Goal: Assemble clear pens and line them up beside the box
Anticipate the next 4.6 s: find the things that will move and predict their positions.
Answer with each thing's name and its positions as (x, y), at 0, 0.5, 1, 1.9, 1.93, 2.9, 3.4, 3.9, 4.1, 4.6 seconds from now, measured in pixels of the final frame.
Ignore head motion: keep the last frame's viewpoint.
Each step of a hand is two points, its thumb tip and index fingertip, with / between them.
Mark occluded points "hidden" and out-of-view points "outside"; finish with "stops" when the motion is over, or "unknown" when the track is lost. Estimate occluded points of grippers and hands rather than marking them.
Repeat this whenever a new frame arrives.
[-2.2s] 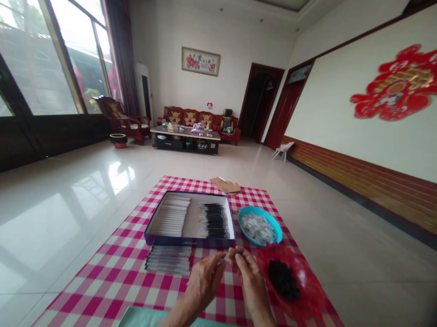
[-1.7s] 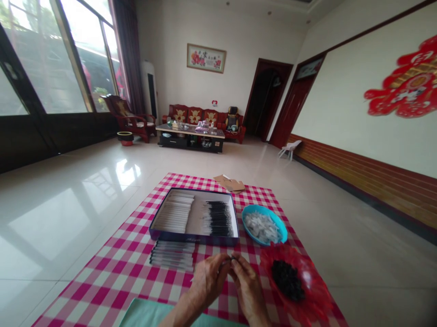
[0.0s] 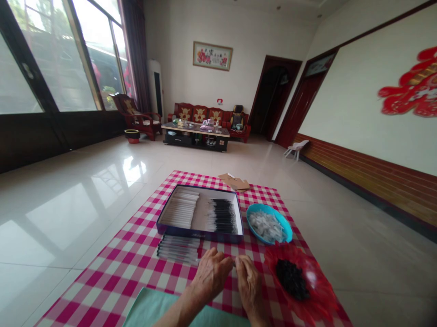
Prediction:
clear pen: (217, 263) (216, 263) (217, 263) (221, 247) (222, 248) (220, 260) (228, 258) (225, 265) stops
clear pen cap: hidden hidden hidden hidden hidden hidden (241, 251) (234, 261) stops
left hand: (228, 263)/(229, 269) (228, 263)/(229, 269) (227, 263)/(226, 270) (223, 246)/(222, 238) (223, 245)/(222, 237) (222, 259)/(228, 261) (228, 262)/(234, 255) (227, 265)/(230, 274) (228, 266)/(226, 281) (225, 266)/(227, 274)
right hand: (240, 259)/(235, 266) (237, 260)/(232, 265) (235, 260)/(230, 265) (236, 257)/(226, 275) (234, 257)/(223, 277) (261, 215)/(261, 213) (246, 251)/(245, 247) (237, 260)/(236, 257) (238, 260)/(236, 253) (238, 260)/(236, 257)

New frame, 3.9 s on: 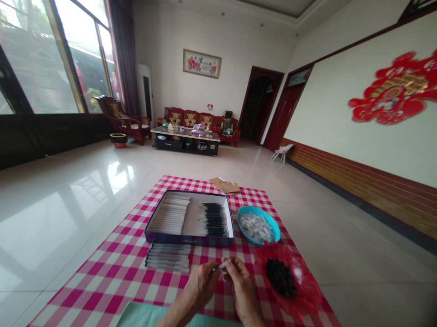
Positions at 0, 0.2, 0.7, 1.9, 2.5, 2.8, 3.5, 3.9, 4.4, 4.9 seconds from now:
clear pen: (216, 269) (217, 270) (216, 271) (170, 277) (169, 272) (161, 272) hidden hidden hidden hidden
clear pen: hidden hidden hidden hidden hidden hidden hidden hidden (174, 220) (182, 228)
left hand: (218, 269)/(221, 277) (219, 270)/(217, 286) (216, 270)/(218, 279) (172, 274)/(181, 269) (172, 273)/(181, 270) (204, 270)/(213, 271) (187, 228)/(192, 226) (170, 226)/(174, 226) (176, 219)/(178, 220) (188, 231)/(193, 227)
right hand: (228, 263)/(227, 260) (229, 262)/(227, 256) (228, 263)/(227, 260) (231, 262)/(227, 257) (223, 267)/(220, 263) (228, 261)/(223, 257) (232, 236)/(231, 232) (223, 227)/(218, 224) (211, 225)/(206, 229) (214, 212)/(210, 210)

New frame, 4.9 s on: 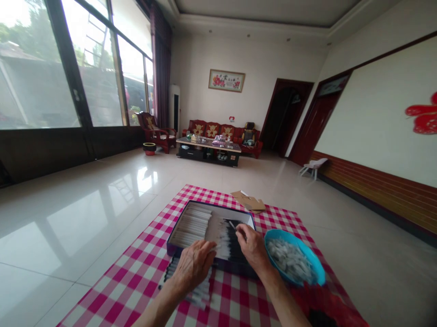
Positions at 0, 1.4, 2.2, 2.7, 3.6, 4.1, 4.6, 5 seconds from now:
clear pen: (205, 247) (241, 305) (229, 313) (231, 315) (230, 313) (232, 314) (236, 318) (236, 318)
black ink refill: (236, 229) (261, 301) hidden hidden hidden hidden hidden hidden
small black pen tip: hidden hidden hidden hidden hidden (285, 311) (264, 316) (264, 318)
left hand: (211, 252)/(216, 247) (251, 308)/(255, 298) (245, 314)/(252, 301) (246, 316)/(253, 303) (249, 316)/(254, 303) (253, 317)/(256, 306) (251, 319)/(257, 309) (252, 322)/(259, 314)
right hand: (239, 232)/(234, 230) (272, 302)/(270, 299) outside outside outside (289, 318)/(278, 306) (267, 315)/(261, 310) (266, 319)/(259, 311)

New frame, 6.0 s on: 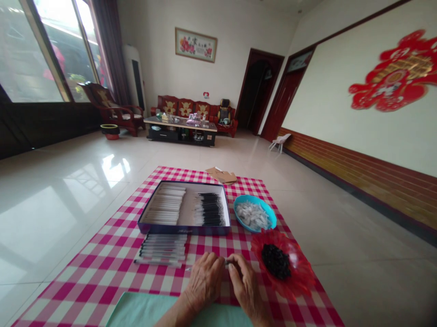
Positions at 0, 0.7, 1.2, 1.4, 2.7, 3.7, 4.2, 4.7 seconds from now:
clear pen: (208, 266) (207, 266) (207, 267) (208, 265) (218, 252) (212, 246) (219, 249) (219, 252)
left hand: (220, 269)/(225, 267) (220, 269)/(225, 269) (219, 269)/(225, 269) (220, 271)/(225, 271) (222, 267)/(224, 272) (216, 247)/(218, 236) (219, 254)/(222, 242) (219, 254)/(222, 243)
right hand: (232, 263)/(229, 261) (232, 264)/(228, 262) (234, 262)/(228, 262) (232, 262)/(227, 263) (240, 254)/(233, 264) (255, 227)/(250, 225) (258, 221)/(252, 219) (242, 223)/(239, 214)

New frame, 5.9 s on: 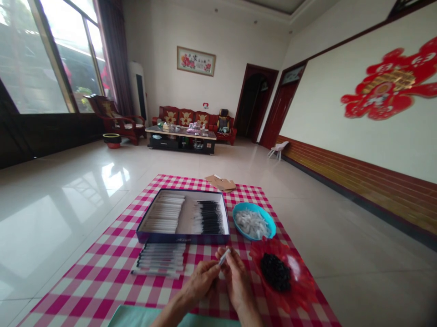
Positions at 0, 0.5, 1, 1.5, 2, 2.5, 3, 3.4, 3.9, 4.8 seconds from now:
clear pen: (218, 264) (218, 264) (217, 264) (179, 283) (151, 280) (156, 280) (155, 276) stops
left hand: (223, 264)/(226, 276) (217, 265)/(222, 274) (214, 271)/(219, 262) (182, 286)/(186, 290) (151, 280)/(159, 275) (156, 277)/(163, 279) (154, 277)/(160, 279) (176, 258)/(178, 264) (165, 220)/(169, 219) (165, 221)/(169, 218)
right hand: (228, 253)/(225, 250) (226, 254)/(223, 252) (227, 255)/(223, 253) (232, 255)/(227, 251) (230, 255)/(225, 251) (228, 255)/(223, 251) (227, 256)/(221, 252) (225, 258)/(220, 254) (223, 258)/(218, 254) (204, 222)/(204, 219)

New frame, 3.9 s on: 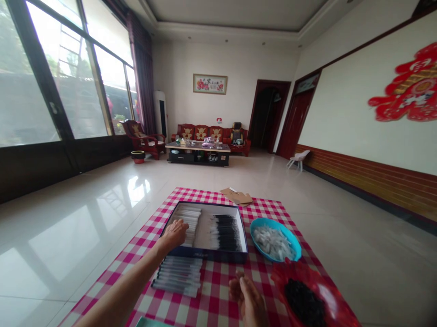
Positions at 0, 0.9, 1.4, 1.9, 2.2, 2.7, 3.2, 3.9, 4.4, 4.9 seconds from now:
clear pen barrel: hidden (184, 231) (184, 229) (210, 274) (212, 294) (218, 294) (217, 293) (215, 304) stops
black ink refill: hidden hidden hidden (247, 258) (258, 268) (252, 271) (235, 282) hidden hidden hidden
left hand: (183, 233)/(186, 231) (183, 234)/(187, 231) (187, 228)/(191, 228) (221, 271)/(228, 261) (230, 291)/(235, 291) (231, 291)/(238, 284) (229, 289)/(234, 279) (231, 303)/(240, 295) (232, 303)/(240, 294) (231, 301)/(237, 302)
right hand: (242, 278)/(237, 273) (221, 237)/(221, 233) (226, 235)/(225, 236) (245, 261)/(257, 243) (254, 271)/(274, 256) (247, 276)/(265, 260) (242, 279)/(239, 278) (297, 286)/(289, 281) (298, 288)/(294, 289) (249, 291)/(246, 288)

